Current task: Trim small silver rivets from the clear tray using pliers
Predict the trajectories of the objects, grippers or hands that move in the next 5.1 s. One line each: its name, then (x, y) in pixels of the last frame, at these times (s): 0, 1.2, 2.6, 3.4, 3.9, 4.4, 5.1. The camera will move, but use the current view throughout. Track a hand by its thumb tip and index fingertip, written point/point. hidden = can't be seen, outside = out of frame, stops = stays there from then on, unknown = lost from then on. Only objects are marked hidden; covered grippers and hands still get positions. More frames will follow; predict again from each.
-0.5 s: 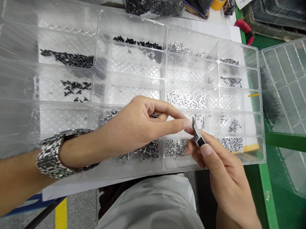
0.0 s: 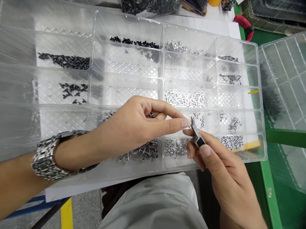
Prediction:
small cutting pliers with yellow handles: (197, 139) (210, 154) (220, 156) (170, 71) (165, 77) (163, 79) (164, 79)
small silver rivet: (191, 123) (197, 129) (185, 133) (140, 97) (142, 101) stops
left hand: (189, 125)/(185, 129) (199, 132)/(185, 146) (187, 132)/(178, 140) (140, 104)/(140, 103) (139, 107)/(140, 105) (139, 109)/(141, 106) (138, 110)/(141, 107)
right hand: (202, 148)/(192, 131) (220, 151)/(194, 152) (219, 159)/(198, 165) (139, 93)/(152, 84) (139, 98)/(148, 88) (137, 99)/(147, 88) (140, 100)/(148, 88)

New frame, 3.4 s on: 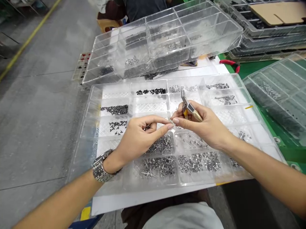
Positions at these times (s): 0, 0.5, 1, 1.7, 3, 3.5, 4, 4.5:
small cutting pliers with yellow handles: (189, 107) (186, 110) (186, 111) (185, 112) (185, 113) (184, 113) (188, 108) (185, 114)
small silver rivet: (172, 123) (173, 125) (173, 126) (174, 126) (173, 126) (172, 125) (167, 119) (168, 123)
left hand: (173, 127)/(171, 126) (171, 129)/(171, 128) (172, 130)/(172, 128) (171, 131)/(172, 129) (170, 130)/(169, 128) (170, 128)/(170, 128) (166, 122)/(163, 124) (168, 126)/(164, 128)
right hand: (174, 121)/(178, 114) (173, 124)/(176, 117) (172, 124)/(176, 117) (173, 125)/(175, 117) (174, 124)/(175, 119) (172, 124)/(174, 118) (173, 119)/(175, 111) (169, 129)/(172, 118)

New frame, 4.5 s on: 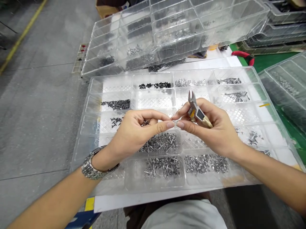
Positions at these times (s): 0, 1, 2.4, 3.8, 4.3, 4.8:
small cutting pliers with yellow handles: (197, 112) (171, 92) (200, 94) (198, 94) (198, 97) (196, 100)
small silver rivet: (175, 122) (162, 93) hidden hidden hidden hidden
left hand: (175, 124)/(171, 126) (182, 141)/(177, 138) (152, 87)/(175, 93) (180, 110)/(176, 103) (178, 108)/(175, 105) (176, 106)/(176, 105)
right hand: (177, 128)/(181, 115) (163, 94)/(163, 93) (180, 102)/(186, 95) (180, 102)/(185, 96) (180, 106)/(185, 98) (178, 109)/(184, 99)

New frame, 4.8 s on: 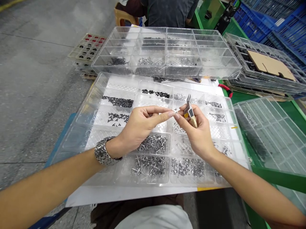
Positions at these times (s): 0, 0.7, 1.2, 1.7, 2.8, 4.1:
small cutting pliers with yellow handles: (190, 113) (217, 152) (191, 159) stops
small silver rivet: (175, 113) (187, 136) (187, 139) stops
left hand: (175, 114)/(174, 113) (190, 141)/(186, 141) (189, 140)/(184, 143) (187, 140)/(185, 143) stops
right hand: (176, 116)/(181, 110) (222, 153)/(208, 142) (193, 160)/(183, 161) (192, 159)/(183, 160) (194, 157)/(183, 159) (196, 156)/(183, 161)

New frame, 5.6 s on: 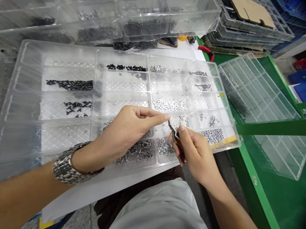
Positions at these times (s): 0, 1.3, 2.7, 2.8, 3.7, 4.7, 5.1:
left hand: (173, 118)/(170, 123) (173, 122)/(169, 125) (172, 124)/(169, 126) (172, 124)/(169, 126) (171, 124)/(167, 127) stops
right hand: (181, 125)/(173, 146) (184, 129)/(176, 151) (183, 128)/(172, 146) (183, 129)/(172, 146) (183, 129)/(173, 148) (183, 128)/(181, 150) (183, 128)/(182, 151)

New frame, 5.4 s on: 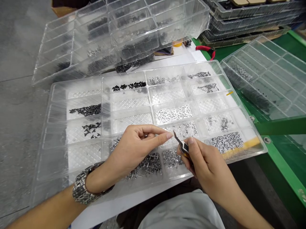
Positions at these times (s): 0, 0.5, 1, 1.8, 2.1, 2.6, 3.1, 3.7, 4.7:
small cutting pliers with yellow handles: (184, 147) (205, 138) (157, 83) (168, 100) (168, 100) (169, 101) (168, 104) (167, 105) (161, 95)
small silver rivet: (173, 134) (172, 131) (143, 107) (150, 110) (150, 111) (151, 109) (150, 111) (149, 112) (151, 114)
left hand: (174, 136)/(171, 139) (173, 138)/(172, 135) (146, 108)/(149, 111) (151, 112)/(153, 116) (152, 114)/(152, 116) (153, 114)/(153, 116) (152, 114)/(154, 115) (151, 115)/(153, 118) (152, 118)/(154, 119)
right hand: (188, 139)/(190, 165) (192, 140)/(189, 143) (142, 103)/(150, 96) (155, 113)/(154, 106) (155, 114)/(154, 106) (156, 111)/(155, 106) (155, 111)/(155, 107) (155, 115)/(154, 109) (150, 117)/(154, 107)

